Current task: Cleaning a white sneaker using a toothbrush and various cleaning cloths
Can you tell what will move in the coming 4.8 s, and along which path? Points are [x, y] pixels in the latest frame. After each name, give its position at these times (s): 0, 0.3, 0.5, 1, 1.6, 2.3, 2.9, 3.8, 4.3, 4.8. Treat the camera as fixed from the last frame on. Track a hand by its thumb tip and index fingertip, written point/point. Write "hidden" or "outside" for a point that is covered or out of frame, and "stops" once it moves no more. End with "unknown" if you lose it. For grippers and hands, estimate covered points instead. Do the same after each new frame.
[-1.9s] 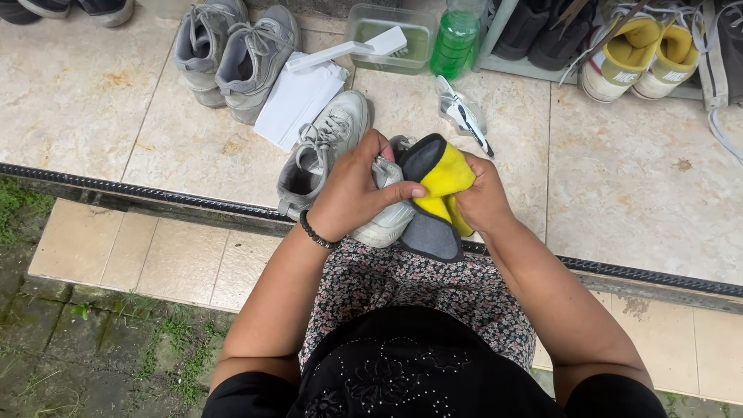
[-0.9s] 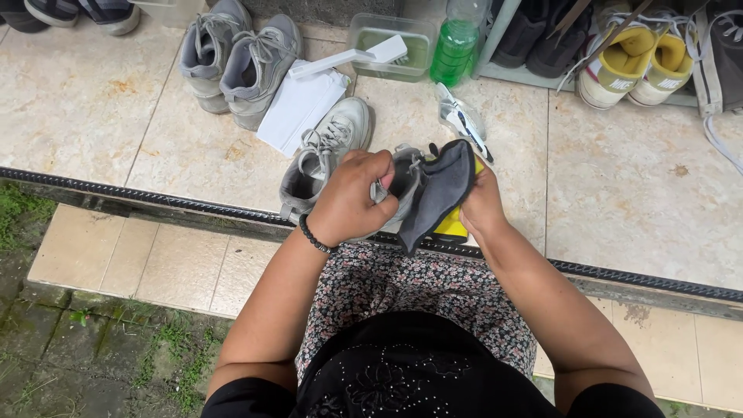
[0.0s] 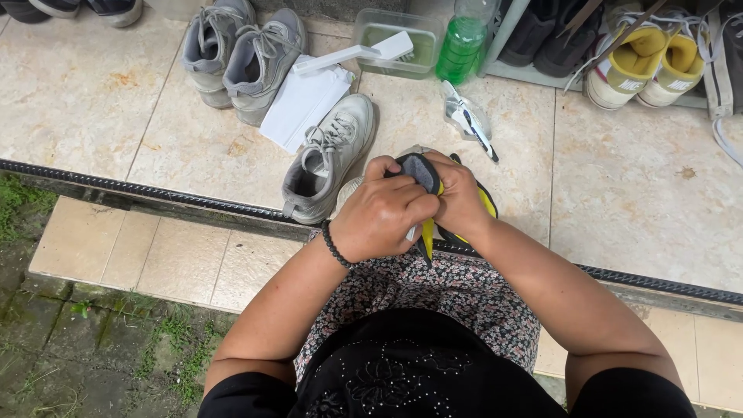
white sneaker: [389, 197] [389, 197] [391, 194] [392, 194] [391, 191] [394, 204] [391, 203] [397, 183] [384, 194] [398, 183]
left hand: [419, 211]/[428, 211] [421, 213]/[431, 210] [416, 211]/[422, 208] [420, 211]/[428, 203] [416, 215]/[418, 210] [397, 206]/[391, 207] [382, 203]/[373, 208] [398, 215]/[387, 222] [406, 227]/[408, 236] [418, 244]/[419, 254]
right hand: [400, 193]/[411, 186] [397, 194]/[412, 196] [415, 179]/[428, 184] [434, 183]/[438, 178] [432, 180]/[433, 178] [412, 189]/[421, 172] [427, 197]/[421, 184] [424, 171]/[408, 169] [415, 178]/[400, 170] [392, 214]/[384, 202]

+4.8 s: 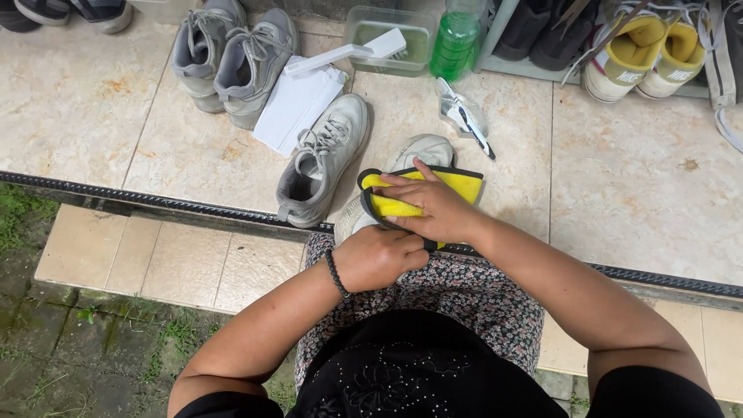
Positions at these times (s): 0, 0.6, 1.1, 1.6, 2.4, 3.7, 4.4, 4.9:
white sneaker: [392, 186] [386, 198] [384, 200] [385, 194] [388, 176] [369, 207] [385, 197] [388, 195]
yellow and gray cleaning cloth: [418, 195] [414, 195] [432, 188] [445, 189] [459, 166] [433, 186] [439, 182] [433, 192]
left hand: [414, 248]/[416, 257] [418, 252]/[415, 261] [408, 237]/[413, 250] [390, 231]/[397, 240] [361, 208]/[348, 207] [362, 188]/[364, 171] [372, 167]/[371, 160] [375, 168]/[377, 159]
right hand: [388, 216]/[379, 204] [410, 205]/[387, 189] [414, 178]/[410, 172] [422, 179]/[412, 177] [484, 131]/[472, 126] [391, 178]/[393, 166] [437, 142]/[437, 132] [416, 156]/[418, 145]

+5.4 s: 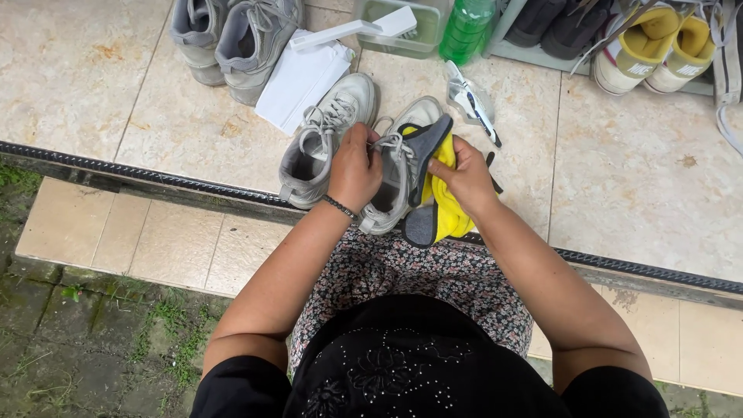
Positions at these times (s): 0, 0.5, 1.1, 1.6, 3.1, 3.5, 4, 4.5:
white sneaker: [395, 166] [409, 163] [407, 169] [410, 163] [408, 168] stops
yellow and gray cleaning cloth: [439, 180] [455, 175] [447, 182] [443, 196] [486, 208] [501, 214] [515, 219] [558, 206]
left hand: [373, 150]/[373, 139] [403, 164]/[402, 149] [415, 166]/[415, 159] [415, 157]/[415, 157] [409, 116]/[402, 117] [401, 122]/[396, 125] [381, 140]/[380, 136] [396, 142]/[400, 125]
right hand: [427, 166]/[433, 143] [458, 143]/[460, 137] [440, 163]/[437, 153] [436, 174]/[432, 172] [500, 195]/[495, 184] [512, 203]/[511, 191] [521, 207]/[532, 195] [595, 203]/[601, 186]

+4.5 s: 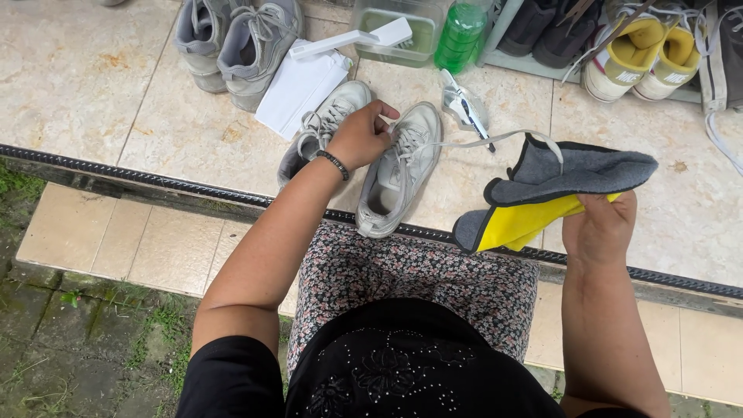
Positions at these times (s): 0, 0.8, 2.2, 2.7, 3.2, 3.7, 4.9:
white sneaker: [402, 167] [388, 185] [394, 184] [398, 170] [391, 184] [393, 185] [396, 172]
yellow and gray cleaning cloth: [548, 195] [442, 174] [437, 173] [475, 161] [480, 162] [469, 168] [442, 190]
left hand: [389, 138]/[394, 121] [433, 104]/[454, 91] [402, 153]/[395, 153] [391, 152]/[388, 151] [429, 141]/[428, 127] [456, 165]/[446, 160] [384, 156]/[392, 141]
right hand: [583, 191]/[588, 174] [448, 157]/[440, 151] [427, 156]/[437, 135] [483, 154]/[504, 130] [487, 154]/[518, 132] [477, 158]/[493, 145] [437, 146]/[432, 142]

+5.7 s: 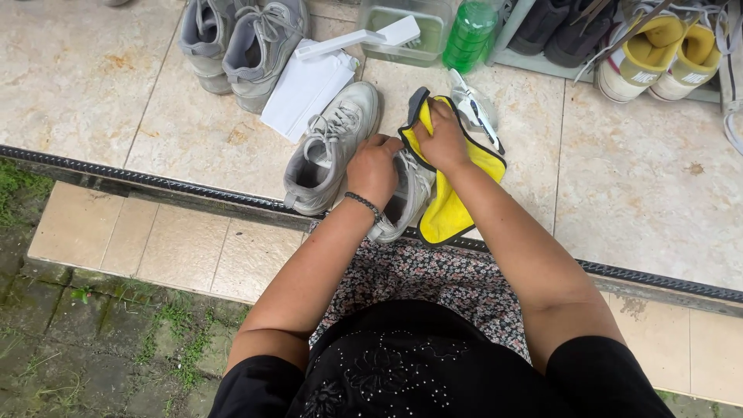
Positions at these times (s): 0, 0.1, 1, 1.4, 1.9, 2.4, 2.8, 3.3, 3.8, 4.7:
white sneaker: [406, 186] [407, 185] [418, 156] [439, 136] [435, 156] [439, 154] [427, 155] [436, 150] [427, 162] [430, 161]
yellow and gray cleaning cloth: [453, 174] [452, 177] [489, 172] [478, 137] [482, 131] [490, 133] [473, 127] [477, 117] [471, 122] [474, 115]
left hand: [386, 159]/[401, 147] [386, 158]/[399, 146] [390, 162]/[407, 139] [423, 173]/[442, 163] [458, 198]/[464, 199] [459, 199]/[466, 202] [445, 200]/[453, 202] [432, 169]/[436, 154] [427, 138]/[419, 121] [423, 131]/[415, 114]
right hand: [416, 122]/[422, 103] [420, 128]/[419, 112] [520, 146]/[514, 131] [472, 114]/[498, 93] [457, 120]/[494, 88] [478, 107]/[494, 89] [453, 120]/[479, 90] [475, 105]/[476, 82] [447, 118]/[459, 88] [451, 113]/[463, 84]

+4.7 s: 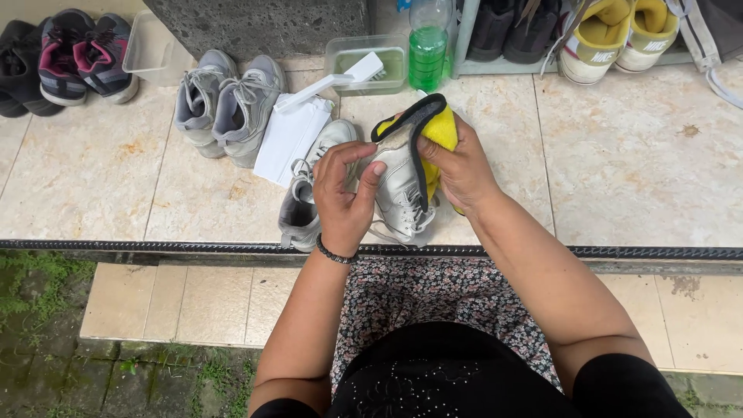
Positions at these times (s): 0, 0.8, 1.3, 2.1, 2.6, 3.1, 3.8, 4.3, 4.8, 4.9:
white sneaker: [398, 186] [399, 195] [399, 186] [398, 190] [383, 191] [392, 194] [402, 192] [390, 182] [361, 176] [355, 173]
yellow and gray cleaning cloth: [431, 137] [428, 145] [430, 146] [440, 149] [408, 147] [415, 151] [411, 144] [414, 146] [423, 175] [434, 179]
left hand: [383, 161]/[373, 148] [412, 179]/[382, 153] [409, 171]/[387, 143] [404, 171]/[384, 146] [390, 159]/[369, 137] [400, 157]/[379, 152] [403, 156]/[383, 165] [393, 159]/[367, 157] [344, 150]/[344, 122] [327, 145]/[321, 119]
right hand: [409, 139]/[415, 113] [407, 144]/[415, 122] [408, 140]/[404, 119] [427, 138]/[409, 125] [391, 157]/[400, 137] [391, 158]/[406, 125] [387, 154]/[403, 131] [414, 131]/[400, 122] [394, 163]/[388, 142] [407, 177]/[404, 187]

